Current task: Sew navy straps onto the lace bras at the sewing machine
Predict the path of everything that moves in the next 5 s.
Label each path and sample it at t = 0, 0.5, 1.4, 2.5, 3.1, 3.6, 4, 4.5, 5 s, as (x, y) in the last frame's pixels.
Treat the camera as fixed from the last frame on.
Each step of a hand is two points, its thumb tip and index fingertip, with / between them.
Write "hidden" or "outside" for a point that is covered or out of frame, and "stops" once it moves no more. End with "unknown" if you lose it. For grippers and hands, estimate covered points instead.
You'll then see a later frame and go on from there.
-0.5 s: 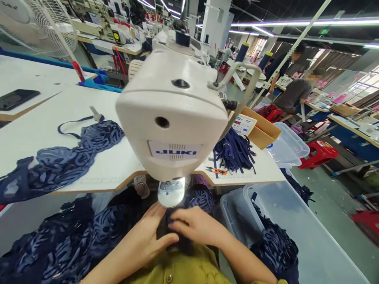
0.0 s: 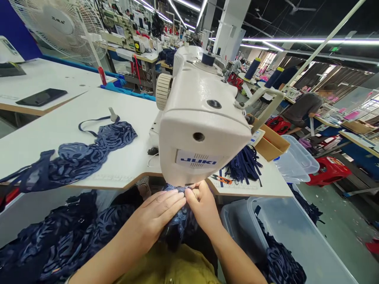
navy lace bra: (178, 217) (187, 209) (189, 208) (188, 204) (186, 204) (189, 208) (187, 213) stops
left hand: (166, 213)/(186, 201) (175, 210)/(186, 198) (174, 207)/(184, 195) (188, 209)/(184, 193) (188, 208)/(183, 193) (179, 215)/(191, 198) (174, 216)/(185, 196) (176, 212)/(185, 194) (174, 213)/(182, 194)
right hand: (187, 190)/(188, 191) (193, 183)/(192, 184) (192, 180)/(189, 182) (192, 180)/(188, 182) (192, 181)/(189, 183) (193, 183)/(192, 185) (193, 185)/(193, 186) (195, 185)/(194, 187) (192, 182)/(190, 184)

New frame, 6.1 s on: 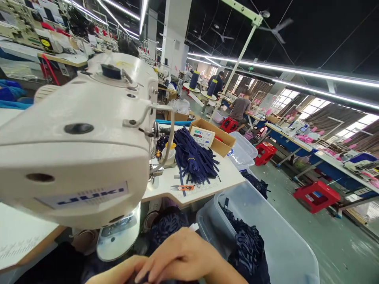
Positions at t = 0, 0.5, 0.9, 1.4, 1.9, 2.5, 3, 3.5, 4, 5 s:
navy lace bra: (142, 272) (136, 269) (131, 267) (126, 264) (121, 257) (111, 278) (113, 275) (117, 270) (123, 275) (129, 268)
navy strap: hidden (184, 182) (184, 182) (183, 187) (159, 201) (162, 201) (162, 201) (163, 200) (166, 202) hidden
orange thread snips: (185, 188) (191, 194) hidden hidden hidden hidden hidden hidden hidden hidden
right hand: (154, 266)/(145, 278) (195, 192)/(193, 194) (182, 187)/(185, 185) (189, 196)/(185, 197) (157, 211)/(158, 213) (139, 215)/(145, 213) (139, 215)/(143, 215) (140, 213)/(141, 212) (133, 207)/(135, 211) (127, 202)/(121, 196)

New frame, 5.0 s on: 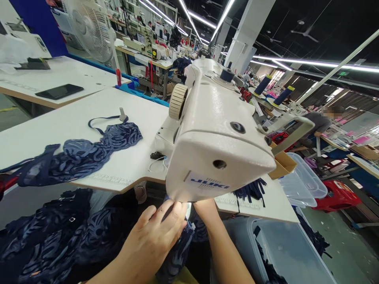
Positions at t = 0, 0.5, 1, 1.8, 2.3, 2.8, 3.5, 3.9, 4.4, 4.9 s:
navy lace bra: (182, 241) (177, 242) (179, 244) (180, 240) (177, 246) (180, 246) (167, 233) (164, 216) (171, 215) (182, 223)
left hand: (184, 219)/(190, 207) (182, 220)/(187, 205) (185, 223)/(188, 209) (182, 219)/(188, 204) (180, 222)/(186, 210) (183, 230)/(192, 216) (164, 228)/(160, 221) (170, 232)/(165, 246) (182, 242)/(188, 217) (189, 233)/(187, 209)
right hand: (187, 183)/(183, 176) (186, 188)/(184, 179) (187, 185)/(185, 173) (190, 183)/(187, 176) (186, 226)/(188, 236) (190, 229)/(186, 238) (183, 211)/(184, 224) (184, 211)/(186, 225) (188, 209)/(183, 207) (193, 200)/(194, 200)

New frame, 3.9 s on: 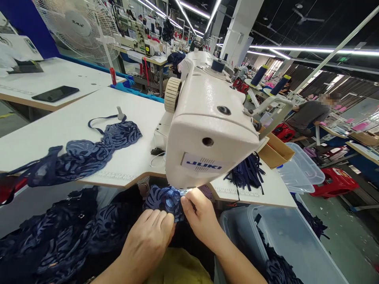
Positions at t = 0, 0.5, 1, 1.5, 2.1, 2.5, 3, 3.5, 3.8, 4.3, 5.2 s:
navy lace bra: (167, 205) (173, 204) (184, 210) (184, 209) (192, 209) (194, 211) (176, 202) (185, 203) stops
left hand: (173, 219)/(170, 231) (185, 226)/(189, 204) (190, 217)/(188, 198) (192, 217)/(188, 197) (188, 213)/(186, 196) (200, 231)/(190, 198) (155, 213)/(170, 197) (171, 217)/(187, 205) (169, 214)/(186, 201) stops
right hand: (185, 199)/(188, 211) (189, 197)/(184, 197) (194, 190)/(195, 190) (194, 190)/(195, 192) (211, 200)/(215, 203) (226, 199)/(225, 202) (196, 196)/(197, 190) (196, 197)/(188, 188) (193, 191)/(183, 191) (193, 189)/(187, 198) (194, 189)/(191, 197)

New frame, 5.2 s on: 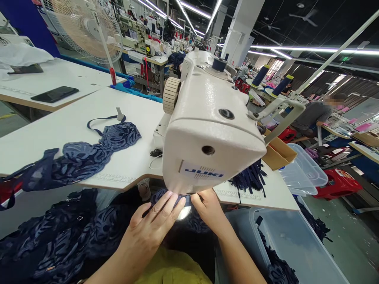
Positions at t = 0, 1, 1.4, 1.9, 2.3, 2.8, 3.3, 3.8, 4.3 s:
navy lace bra: (182, 207) (178, 203) (177, 205) (180, 249) (188, 233) (182, 231) (177, 240) (168, 255) (172, 249)
navy strap: hidden hidden hidden hidden (248, 203) (129, 224) (159, 217) (170, 221) (174, 224)
left hand: (168, 219)/(186, 203) (169, 224)/(184, 204) (164, 220)/(171, 203) (182, 250)/(166, 263) (130, 225)/(105, 240) (15, 241)/(29, 236) (95, 200)/(98, 198) (167, 227)/(168, 230) (165, 239)/(176, 227)
right hand: (194, 192)/(191, 200) (195, 192)/(189, 188) (194, 198)/(194, 199) unknown

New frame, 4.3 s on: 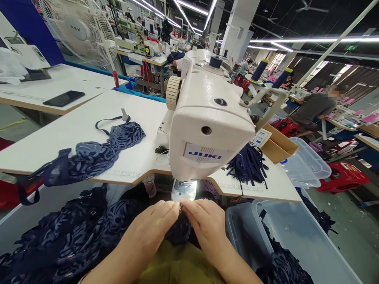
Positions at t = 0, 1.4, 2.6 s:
navy lace bra: (179, 229) (184, 227) (175, 215)
navy strap: (180, 208) (185, 218) (195, 220)
left hand: (173, 220)/(182, 211) (178, 217)/(179, 217) (185, 224)/(188, 223)
right hand: (186, 208)/(181, 204) (192, 221)/(186, 220) (194, 219)/(193, 221)

